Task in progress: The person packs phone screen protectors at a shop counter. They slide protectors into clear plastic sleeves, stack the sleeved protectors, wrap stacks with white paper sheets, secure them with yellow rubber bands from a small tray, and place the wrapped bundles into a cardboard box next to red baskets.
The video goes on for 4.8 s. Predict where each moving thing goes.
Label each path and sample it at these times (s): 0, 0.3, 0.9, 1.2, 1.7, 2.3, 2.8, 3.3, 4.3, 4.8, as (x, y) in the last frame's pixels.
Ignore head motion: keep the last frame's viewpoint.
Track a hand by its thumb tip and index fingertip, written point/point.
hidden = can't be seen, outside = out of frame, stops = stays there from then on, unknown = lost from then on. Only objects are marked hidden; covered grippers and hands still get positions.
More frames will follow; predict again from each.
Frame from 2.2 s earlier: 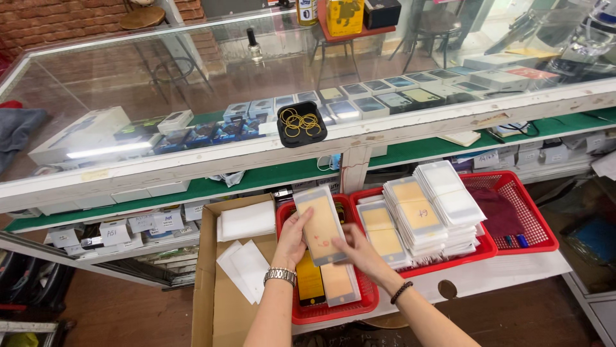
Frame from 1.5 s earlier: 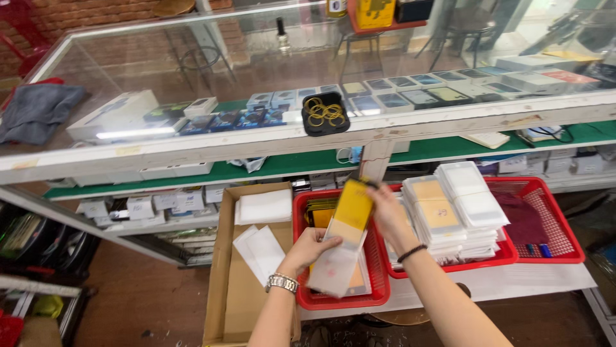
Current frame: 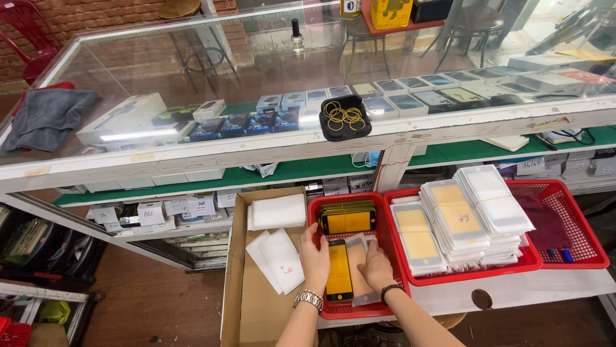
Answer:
yellow and black screen protector: (359, 266) (376, 237) (359, 232) (360, 237) (341, 262) (336, 273) stops
translucent white sleeve: (359, 266) (377, 237) (366, 238) (363, 253) (268, 258) (274, 256) stops
yellow and black screen protector: hidden (374, 274) (374, 274) (374, 274) (374, 274) (350, 251) (346, 226) (363, 233) (364, 233) (376, 194)
translucent white sleeve: hidden (374, 274) (374, 274) (374, 274) (374, 274) (351, 251) (347, 227) (361, 233) (357, 246) (311, 257)
left hand: (323, 236)/(315, 224) (344, 234)/(334, 225) (358, 224)/(362, 224) (362, 237)/(363, 240) (263, 242)/(259, 235) (290, 222)/(263, 212) (337, 205)/(343, 205) (360, 214)/(364, 220) (362, 237)/(356, 238) (308, 238)/(307, 241)
right hand: (357, 265)/(372, 241) (377, 234)/(381, 227) (371, 247)/(366, 241) (374, 206)/(370, 206) (343, 230)/(345, 229) (350, 260)/(368, 228) (349, 234)/(347, 229) (363, 246)/(361, 241) (372, 196)/(370, 200) (390, 187)/(390, 181)

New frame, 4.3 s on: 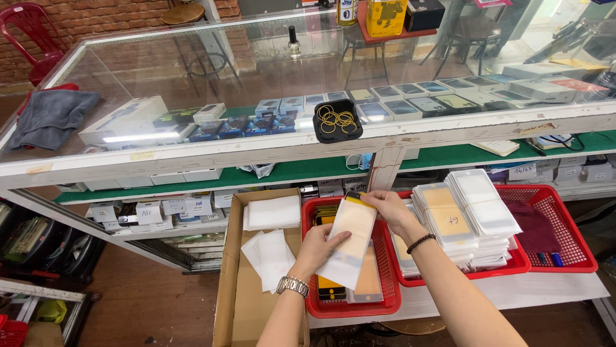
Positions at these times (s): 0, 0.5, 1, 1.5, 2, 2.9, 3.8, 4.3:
yellow and black screen protector: (352, 231) (365, 195) (322, 263) (329, 266) stops
translucent white sleeve: (346, 245) (302, 256) (262, 258) (269, 258) (269, 258) (269, 258) (269, 258) hidden
yellow and black screen protector: (367, 276) (367, 276) (367, 276) (367, 276) (359, 265) (359, 230) (385, 210) (354, 259)
translucent white sleeve: (367, 276) (367, 276) (367, 276) (367, 276) (359, 266) (356, 232) (347, 285) (261, 263)
left hand: (350, 236)/(345, 237) (299, 236)/(298, 239) (245, 246)/(246, 245) (292, 223)/(279, 214) (361, 249)/(356, 248) (350, 217)/(345, 212) (363, 265)/(364, 261) (254, 250)/(246, 243)
right hand: (362, 197)/(360, 200) (380, 188)/(380, 183) (324, 238)/(335, 220) (348, 265)/(356, 233) (364, 264)/(369, 233) (364, 242)/(369, 230) (400, 185)/(397, 184) (365, 239)/(365, 216)

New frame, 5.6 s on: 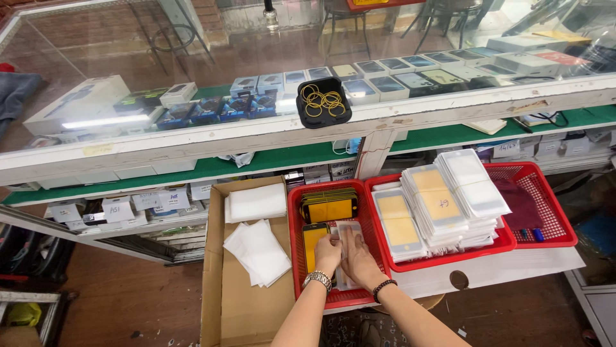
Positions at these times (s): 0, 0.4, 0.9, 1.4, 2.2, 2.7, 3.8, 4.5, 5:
yellow and black screen protector: (346, 253) (350, 250) (338, 241) (318, 235) (327, 211) (319, 267) (319, 267) hidden hidden
translucent white sleeve: (346, 253) (350, 250) (339, 242) (319, 240) (244, 257) (253, 248) (254, 257) (254, 257) hidden
yellow and black screen protector: hidden hidden (350, 263) (350, 263) (350, 263) (350, 263) (337, 243) (310, 244) (314, 252)
translucent white sleeve: hidden hidden (350, 263) (350, 263) (350, 263) (350, 263) (337, 243) (309, 258) (248, 259)
left hand: (343, 236)/(339, 234) (350, 235)/(345, 236) (324, 226)/(320, 231) (318, 221)/(322, 222) (247, 251)/(251, 253) (261, 237)/(227, 233) (324, 217)/(330, 217) (313, 239)/(314, 239) (239, 242)/(234, 233)
right hand: (343, 261)/(349, 227) (349, 262)/(357, 229) (347, 256)/(352, 238) (330, 252)/(322, 245) (347, 186)/(346, 187) (330, 257)/(341, 226) (346, 253)/(349, 244) (316, 216)/(314, 218) (312, 220)/(314, 215)

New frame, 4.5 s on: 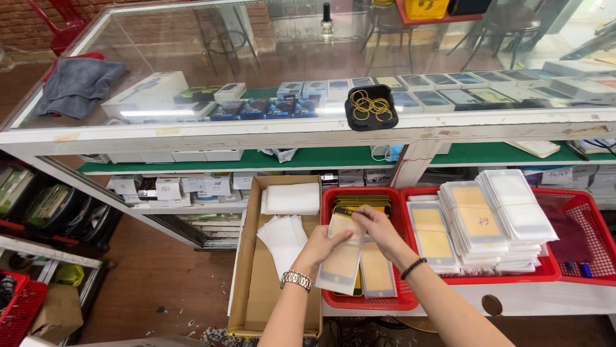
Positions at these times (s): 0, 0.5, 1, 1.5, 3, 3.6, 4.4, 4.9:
yellow and black screen protector: (345, 241) (345, 251) (350, 250) (346, 246) (342, 261) hidden hidden hidden
translucent white sleeve: (341, 254) (280, 249) (286, 238) (291, 243) hidden hidden hidden hidden
yellow and black screen protector: (377, 270) (377, 270) (377, 270) (377, 270) (369, 214) (349, 259) stops
translucent white sleeve: (377, 270) (377, 270) (377, 270) (377, 270) (299, 244) (289, 240) (297, 246) (297, 246)
yellow and black screen protector: hidden hidden hidden hidden (375, 262) (375, 262) (381, 258) (367, 233)
translucent white sleeve: hidden hidden hidden hidden (375, 262) (375, 262) (381, 258) (366, 233)
left hand: (350, 234)/(350, 235) (276, 230)/(272, 222) (302, 222)/(283, 205) (354, 269)/(353, 249) (297, 238)/(298, 243) (300, 238)/(273, 222) (391, 241)/(383, 236) (369, 209)/(372, 211)
right hand: (354, 214)/(351, 216) (348, 219)/(349, 215) (357, 269)/(369, 234) (370, 270)/(383, 234) (390, 199)/(387, 197) (365, 263)/(377, 235) (382, 265)/(392, 248) (385, 250)/(377, 241)

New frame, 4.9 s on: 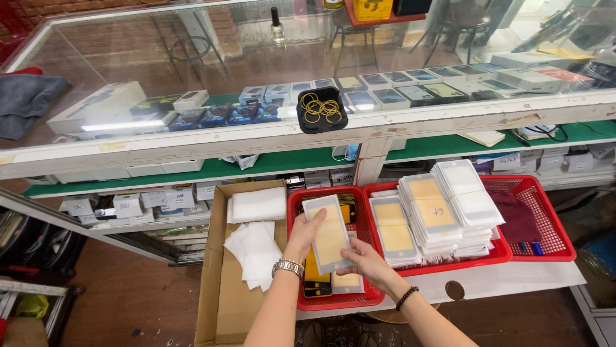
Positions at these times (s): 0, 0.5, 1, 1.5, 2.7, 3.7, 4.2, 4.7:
yellow and black screen protector: (328, 233) (325, 239) (317, 252) (316, 271) (316, 271) hidden hidden hidden
translucent white sleeve: (328, 233) (324, 251) (249, 255) (255, 252) (255, 252) hidden hidden hidden
yellow and black screen protector with 9D print: (347, 279) (347, 279) (347, 279) (347, 279) (334, 226) (322, 259) stops
translucent white sleeve: (347, 279) (347, 279) (347, 279) (347, 279) (333, 240) (255, 250) stops
yellow and black screen protector: hidden hidden hidden hidden (342, 268) (342, 268) (339, 248) (335, 218)
translucent white sleeve: hidden hidden hidden hidden (342, 268) (342, 268) (340, 248) (335, 218)
left hand: (324, 210)/(329, 212) (328, 237)/(330, 236) (241, 234)/(237, 229) (268, 221)/(246, 204) (333, 225)/(337, 226) (259, 232)/(229, 220) (289, 217)/(279, 204) (330, 201)/(336, 202)
right hand: (341, 249)/(335, 242) (336, 221)/(329, 212) (319, 224)/(320, 218) (328, 259)/(344, 234) (350, 212)/(349, 205) (327, 253)/(345, 229) (334, 239)/(342, 230) (344, 237)/(338, 233)

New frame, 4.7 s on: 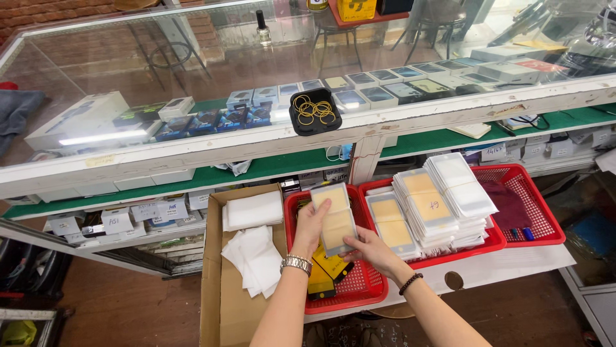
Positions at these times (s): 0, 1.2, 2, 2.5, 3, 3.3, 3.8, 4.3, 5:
yellow and black screen protector: (335, 219) (321, 254) (311, 257) hidden hidden hidden hidden hidden hidden
translucent white sleeve: (335, 219) (254, 259) stops
stack of yellow and black screen protectors: hidden (314, 263) (311, 261) (318, 253) (334, 221) (352, 235) (334, 237) (330, 238) (319, 232)
left hand: (329, 202)/(335, 202) (248, 239)/(221, 231) (284, 239)/(276, 228) (301, 229)/(281, 214) (336, 198)/(321, 173) (375, 228)/(355, 194) (321, 205)/(320, 199) (330, 207)/(315, 204) (313, 211)/(322, 211)
right hand: (346, 237)/(339, 233) (318, 234)/(324, 223) (310, 251)/(321, 249) (318, 252)/(314, 250) (361, 231)/(330, 246) (367, 227)/(340, 235) (353, 243)/(339, 248) (336, 267)/(334, 243) (315, 114)/(317, 111)

